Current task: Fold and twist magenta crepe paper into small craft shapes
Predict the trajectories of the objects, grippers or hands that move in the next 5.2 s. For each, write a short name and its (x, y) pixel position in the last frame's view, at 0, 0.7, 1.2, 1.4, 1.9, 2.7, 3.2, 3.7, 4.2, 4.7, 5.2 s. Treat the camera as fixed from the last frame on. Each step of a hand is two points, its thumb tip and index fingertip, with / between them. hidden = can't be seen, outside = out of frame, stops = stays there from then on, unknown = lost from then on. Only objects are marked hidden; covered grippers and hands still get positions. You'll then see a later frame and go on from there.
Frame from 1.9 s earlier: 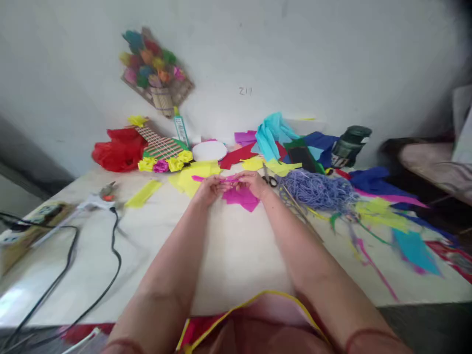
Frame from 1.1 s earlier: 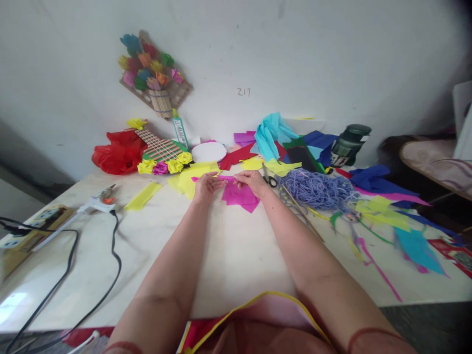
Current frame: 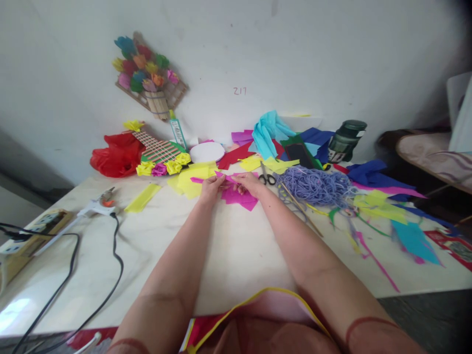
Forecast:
left hand: (227, 175)/(226, 180) (229, 176)/(227, 181) (228, 177)/(226, 181) (228, 176)/(228, 180) (228, 178)/(228, 182) (224, 172)/(221, 182) (224, 172)/(222, 182) (219, 170)/(218, 179) (218, 169)/(217, 180) (221, 171)/(217, 181) (225, 173)/(220, 184)

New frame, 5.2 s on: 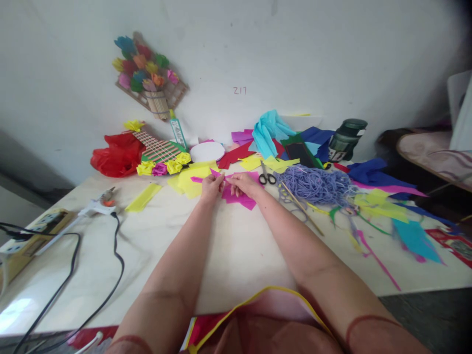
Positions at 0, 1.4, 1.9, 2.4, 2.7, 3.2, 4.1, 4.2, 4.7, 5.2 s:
folded magenta paper strip: (219, 176) (200, 170) (203, 176) stops
magenta crepe paper square: hidden hidden hidden hidden hidden (240, 189) (238, 189) (238, 188) (230, 174) (227, 183)
left hand: (225, 173)/(220, 184) (200, 173)/(201, 176) (203, 178)/(203, 181) (202, 181)/(202, 178) (203, 183)/(205, 182) (203, 180)/(205, 179) (228, 185)/(231, 178) (227, 185)/(231, 178) (210, 165)/(220, 168) (220, 174)/(218, 176)
right hand: (224, 178)/(229, 186) (234, 175)/(234, 180) (234, 175)/(234, 181) (234, 177)/(236, 183) (237, 174)/(236, 179) (238, 180)/(236, 180) (244, 185)/(241, 185) (244, 178)/(242, 177) (239, 164)/(241, 163) (238, 167)/(237, 168)

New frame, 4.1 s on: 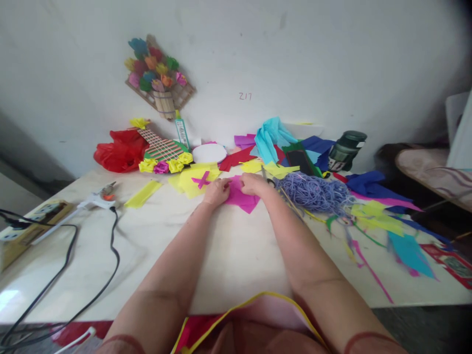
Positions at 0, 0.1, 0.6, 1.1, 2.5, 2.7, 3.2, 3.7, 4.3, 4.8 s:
magenta crepe paper square: (237, 192) (237, 191) (230, 176) (227, 185) (230, 194) (233, 195) (234, 196) stops
left hand: (227, 187)/(231, 181) (227, 187)/(231, 181) (211, 167)/(221, 170) (220, 176)/(218, 178) (228, 182)/(223, 185) (229, 184)/(225, 186) (228, 186)/(229, 183) (226, 186)/(229, 182) (230, 188)/(232, 179) (231, 186)/(229, 186)
right hand: (244, 188)/(241, 188) (244, 181)/(242, 180) (240, 167)/(242, 166) (239, 170)/(238, 171) (234, 184)/(238, 186) (236, 186)/(237, 185) (239, 185)/(237, 180) (242, 185)/(237, 183) (236, 184)/(234, 181) (235, 184)/(238, 186)

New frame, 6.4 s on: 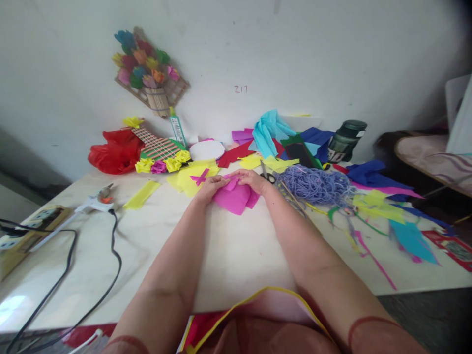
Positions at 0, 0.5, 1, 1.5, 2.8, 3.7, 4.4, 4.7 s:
magenta crepe paper square: (233, 197) (234, 197) (234, 197) (234, 196) (233, 197) (232, 196) (234, 182) (234, 182)
right hand: (240, 184)/(231, 177) (238, 183)/(233, 181) (232, 179)/(233, 181) stops

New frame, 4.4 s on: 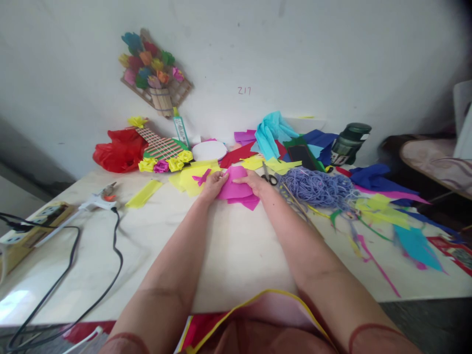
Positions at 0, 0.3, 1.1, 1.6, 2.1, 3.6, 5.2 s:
magenta crepe paper square: (235, 183) (235, 183) (234, 188) (233, 187) (233, 190) (232, 193) (231, 194)
right hand: (232, 180)/(233, 172) (232, 181)/(234, 173) (232, 185)/(232, 178) (232, 181)/(231, 175) (233, 178)/(230, 174) (231, 181)/(228, 183) (229, 180)/(235, 187)

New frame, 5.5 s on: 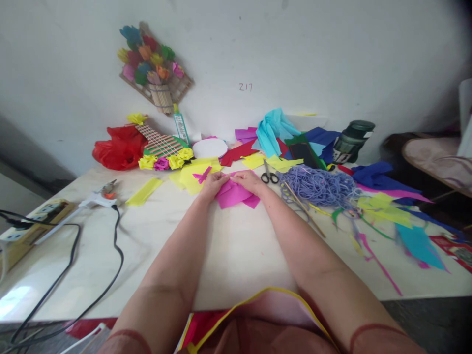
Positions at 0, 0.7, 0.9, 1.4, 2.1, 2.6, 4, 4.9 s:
magenta crepe paper square: (232, 193) (232, 189) (233, 188) (234, 185) (234, 176) (236, 178) (232, 184) (232, 187)
left hand: (231, 177)/(225, 181) (228, 173)/(223, 178) (227, 172)/(223, 178) (227, 171)/(223, 177) (226, 167)/(223, 173) (230, 171)/(225, 178) (224, 173)/(223, 179) (223, 174)/(222, 178)
right hand: (231, 178)/(236, 185) (233, 175)/(236, 182) (233, 175)/(236, 180) (237, 168)/(240, 174) (233, 169)/(233, 171) (232, 177)/(234, 173) stops

